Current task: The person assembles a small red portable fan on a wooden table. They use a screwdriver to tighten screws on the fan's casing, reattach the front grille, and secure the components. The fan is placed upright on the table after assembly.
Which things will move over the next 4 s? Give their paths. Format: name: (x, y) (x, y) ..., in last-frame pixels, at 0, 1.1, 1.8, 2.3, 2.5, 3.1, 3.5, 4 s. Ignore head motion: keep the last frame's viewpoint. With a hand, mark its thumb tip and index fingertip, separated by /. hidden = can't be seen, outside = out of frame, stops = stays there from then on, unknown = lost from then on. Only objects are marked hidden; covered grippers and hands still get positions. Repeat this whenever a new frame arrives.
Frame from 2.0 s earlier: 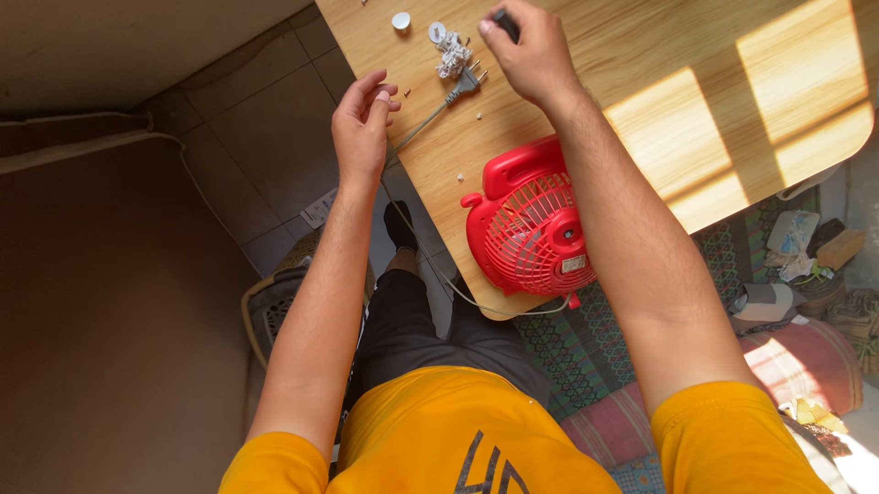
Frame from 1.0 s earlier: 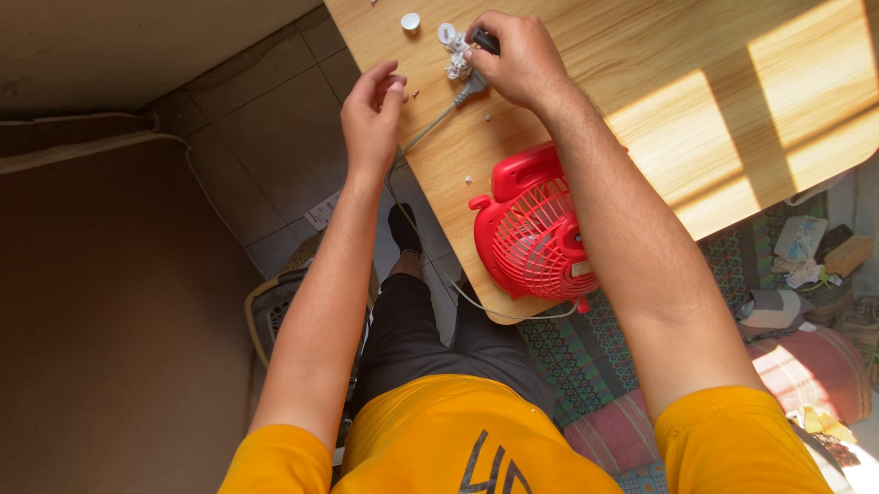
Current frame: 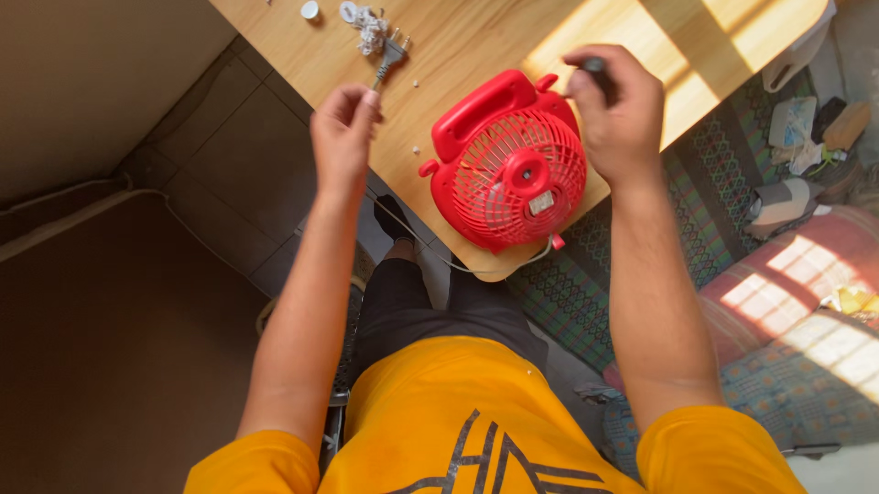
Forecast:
black-handled screwdriver: (593, 71) (625, 191) (558, 159) (480, 207) (464, 204) (420, 171) (409, 184) (408, 183)
small red portable fan: (505, 165) (505, 165) (505, 165) (505, 165) (505, 165) (481, 185) (474, 185) (473, 186)
left hand: (374, 96)/(377, 99) (567, 196)/(574, 185) (314, 137)/(316, 122) (374, 185)/(373, 175) (402, 203)/(395, 191) (415, 193)/(409, 180) stops
right hand: (574, 73)/(567, 65) (597, 180)/(599, 177) (522, 154)/(523, 150) (460, 210)/(459, 201) (460, 205)/(447, 197) (425, 175)/(426, 167) (423, 178)/(414, 174) (425, 175)/(414, 173)

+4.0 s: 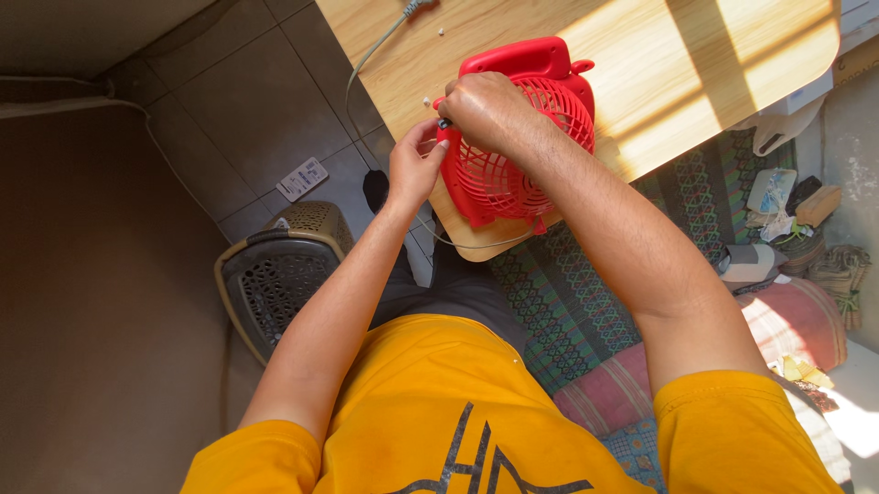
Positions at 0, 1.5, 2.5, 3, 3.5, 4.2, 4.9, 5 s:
black-handled screwdriver: (445, 123) (538, 79) (485, 145) (479, 148) (477, 147) (486, 152) (482, 141) (481, 142)
small red portable fan: (518, 137) (538, 154) (526, 155) stops
left hand: (446, 141)/(441, 120) (405, 112)/(403, 94) (458, 147)/(451, 124) (461, 148)/(452, 126) stops
right hand: (466, 119)/(454, 115) (526, 71)/(528, 69) (482, 150)/(487, 140) (476, 151)/(481, 143) (467, 152)/(485, 150) (481, 162)/(498, 158) (474, 140)/(488, 131) (466, 147)/(485, 138)

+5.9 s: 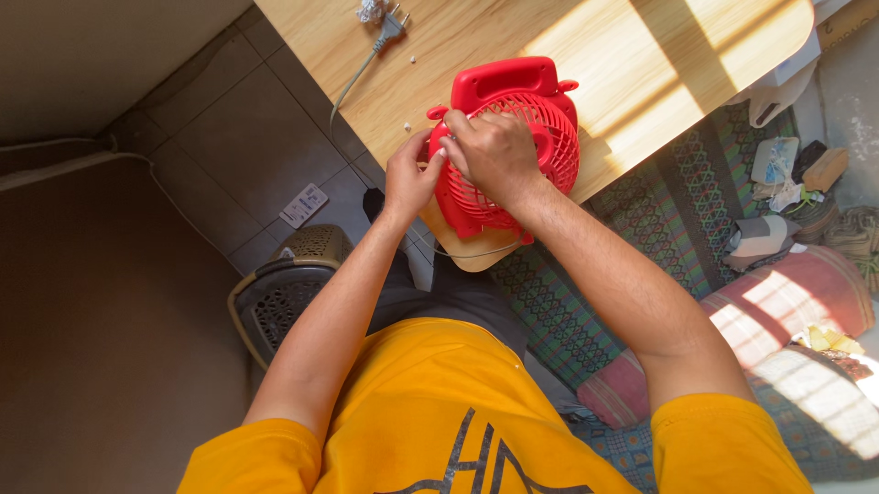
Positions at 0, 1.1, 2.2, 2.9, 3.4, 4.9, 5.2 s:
black-handled screwdriver: (457, 141) (457, 153) (459, 144) (456, 143) (464, 138) outside outside
flat white plastic disc: hidden outside outside outside outside (331, 8) (317, 24)
left hand: (442, 151)/(432, 130) (447, 151)/(439, 131) (445, 153)/(437, 133) (443, 155)/(436, 133) (428, 157)/(419, 126) (329, 16)/(329, 15) (319, 37)/(316, 16)
right hand: (440, 144)/(458, 132) (452, 164)/(463, 152) (460, 157)/(470, 150) (444, 147)/(466, 139) (452, 145)/(463, 127) outside outside

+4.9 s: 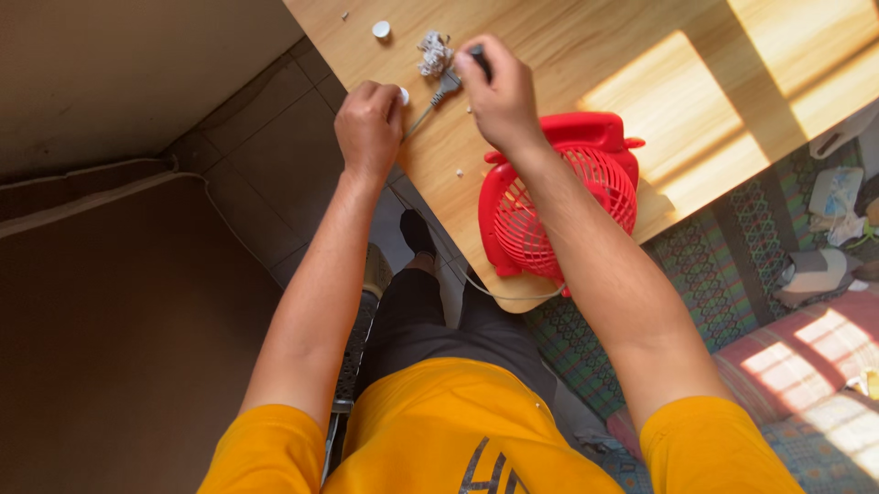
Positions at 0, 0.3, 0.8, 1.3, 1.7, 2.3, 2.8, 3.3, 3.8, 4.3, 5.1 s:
black-handled screwdriver: (478, 59) (368, 31) (354, 25) outside (653, 84) (656, 173) (640, 166) (660, 154) (645, 150) (709, 149) (661, 182)
small red portable fan: (560, 199) (560, 199) (560, 199) (560, 199) (560, 199) (578, 200) (562, 192) (573, 191) (574, 187) (573, 183) (541, 188)
flat white plastic disc: (402, 96) (393, 119) (415, 85) stops
left hand: (398, 96)/(398, 96) (391, 124)/(389, 106) (377, 161)/(374, 142) (379, 162)/(376, 144) (480, 156)/(484, 135) (600, 126)/(610, 113) (593, 109)/(600, 82) (603, 112)/(607, 88) (553, 98)/(558, 73) (461, 107)/(459, 86) (603, 123)/(615, 100)
right hand: (459, 60)/(460, 64) (363, 40)/(363, 31) (351, 25)/(350, 18) (374, 8)/(372, 1) (628, 75)/(630, 68) (632, 169)/(638, 167) (617, 162)/(627, 158) (641, 157)/(635, 153) (624, 151)/(628, 142) (717, 144)/(711, 139) (655, 179)/(667, 172)

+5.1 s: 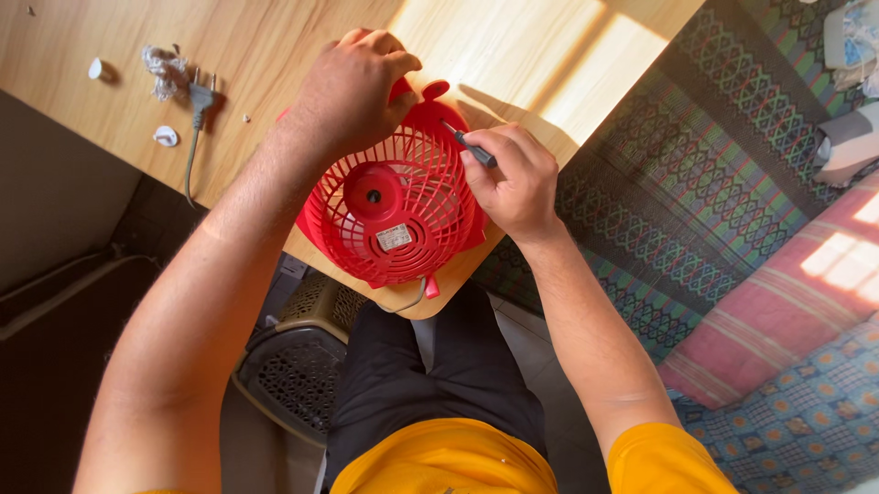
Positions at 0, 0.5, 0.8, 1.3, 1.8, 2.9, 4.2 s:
black-handled screwdriver: (474, 148) (470, 135) (463, 134) (455, 126) (457, 127) (469, 135) (457, 122)
left hand: (411, 98)/(413, 68) (376, 91)/(377, 52) (355, 101)/(357, 67) (344, 101)/(347, 71) (341, 102)/(346, 72) stops
right hand: (468, 148)/(472, 137) (463, 137)/(469, 125) (452, 133)/(464, 118) (458, 131)/(458, 116) (452, 138)/(467, 126) (457, 132)/(465, 123) (452, 121)/(454, 116)

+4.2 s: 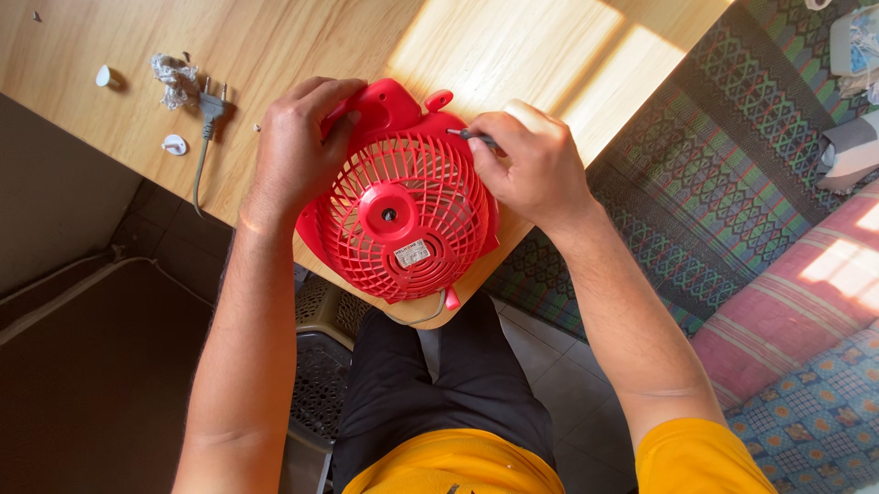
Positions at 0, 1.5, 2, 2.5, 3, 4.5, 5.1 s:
black-handled screwdriver: (477, 137) (464, 139) (468, 143) (467, 159) (468, 150) (469, 149) (481, 165)
right hand: (472, 136)/(474, 132) (466, 152)/(465, 134) (476, 136)/(480, 134) (476, 165)/(480, 159) (466, 153)/(480, 151) (462, 164)/(458, 155) (468, 163)/(464, 151)

